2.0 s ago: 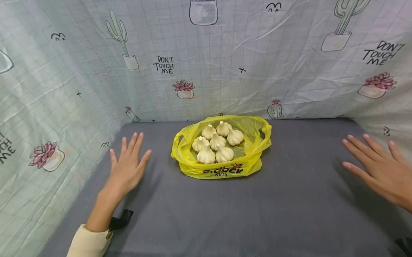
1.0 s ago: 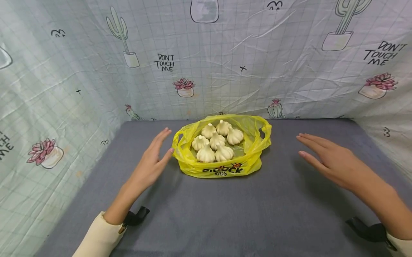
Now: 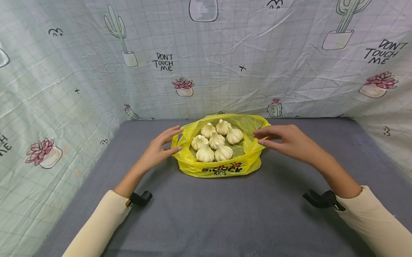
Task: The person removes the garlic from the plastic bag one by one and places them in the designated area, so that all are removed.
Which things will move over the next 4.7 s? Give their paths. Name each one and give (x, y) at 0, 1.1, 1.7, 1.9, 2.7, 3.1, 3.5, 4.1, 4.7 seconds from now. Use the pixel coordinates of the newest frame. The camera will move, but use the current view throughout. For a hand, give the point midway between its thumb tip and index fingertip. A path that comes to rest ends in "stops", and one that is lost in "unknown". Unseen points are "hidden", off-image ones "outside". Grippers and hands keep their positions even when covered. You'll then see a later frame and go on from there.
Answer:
left hand: (181, 140) (183, 149) stops
right hand: (255, 139) (229, 134) (218, 140) (217, 143) (216, 144) (218, 147) (218, 150) (220, 150) (223, 148)

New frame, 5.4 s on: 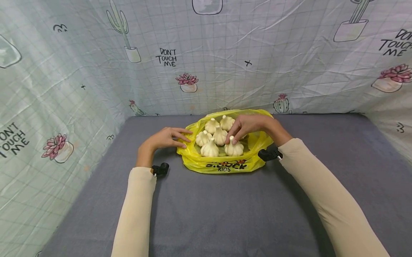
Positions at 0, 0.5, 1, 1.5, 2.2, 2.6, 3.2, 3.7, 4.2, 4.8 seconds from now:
white garlic bulb: (234, 148) (239, 142) (248, 137) (256, 132) (273, 125) (283, 124) (292, 119) (292, 118) (291, 123) (290, 123)
right hand: (229, 143) (235, 137) (245, 131) (254, 125) (272, 119) (282, 116) (292, 112) (293, 110) (290, 113) (287, 114)

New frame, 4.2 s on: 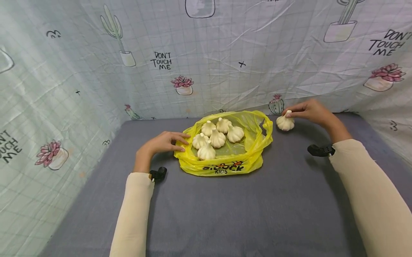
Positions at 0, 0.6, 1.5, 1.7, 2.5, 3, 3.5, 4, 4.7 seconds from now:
right hand: (284, 114) (282, 114) (280, 111) (277, 113) (258, 121) (246, 122) (238, 124) (230, 126) (229, 129)

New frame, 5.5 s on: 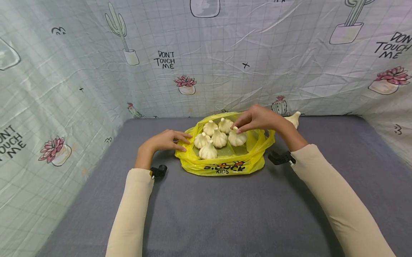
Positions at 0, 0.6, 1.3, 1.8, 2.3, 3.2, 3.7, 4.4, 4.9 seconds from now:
white garlic bulb: (237, 137) (245, 150) (267, 151) (283, 146) (294, 138) (314, 127) (314, 123) (312, 127) (310, 125)
right hand: (235, 131) (244, 145) (266, 144) (283, 140) (296, 132) (319, 120) (318, 116) (311, 119) (309, 117)

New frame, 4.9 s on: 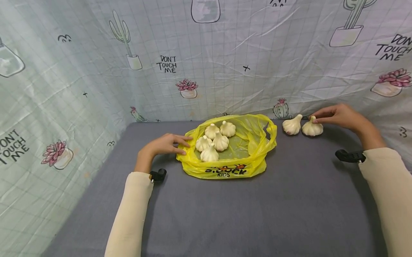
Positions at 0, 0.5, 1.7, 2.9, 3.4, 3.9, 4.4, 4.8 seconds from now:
right hand: (311, 120) (309, 119) (298, 115) (263, 128) (245, 123) (232, 122) (223, 123) (221, 126)

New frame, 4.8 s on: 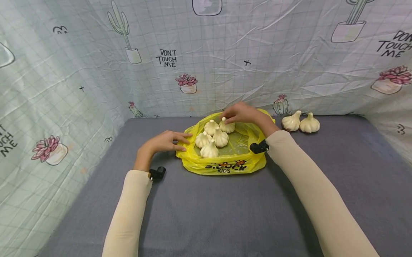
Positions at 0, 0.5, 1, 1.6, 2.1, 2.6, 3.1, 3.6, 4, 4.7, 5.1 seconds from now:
white garlic bulb: (227, 126) (229, 128) (233, 126) (237, 132) (244, 138) (261, 138) (271, 138) (280, 137) (285, 136) (298, 135) (310, 135)
right hand: (221, 122) (224, 124) (230, 122) (233, 127) (240, 132) (259, 132) (270, 131) (280, 130) (285, 130) (300, 128) (312, 129)

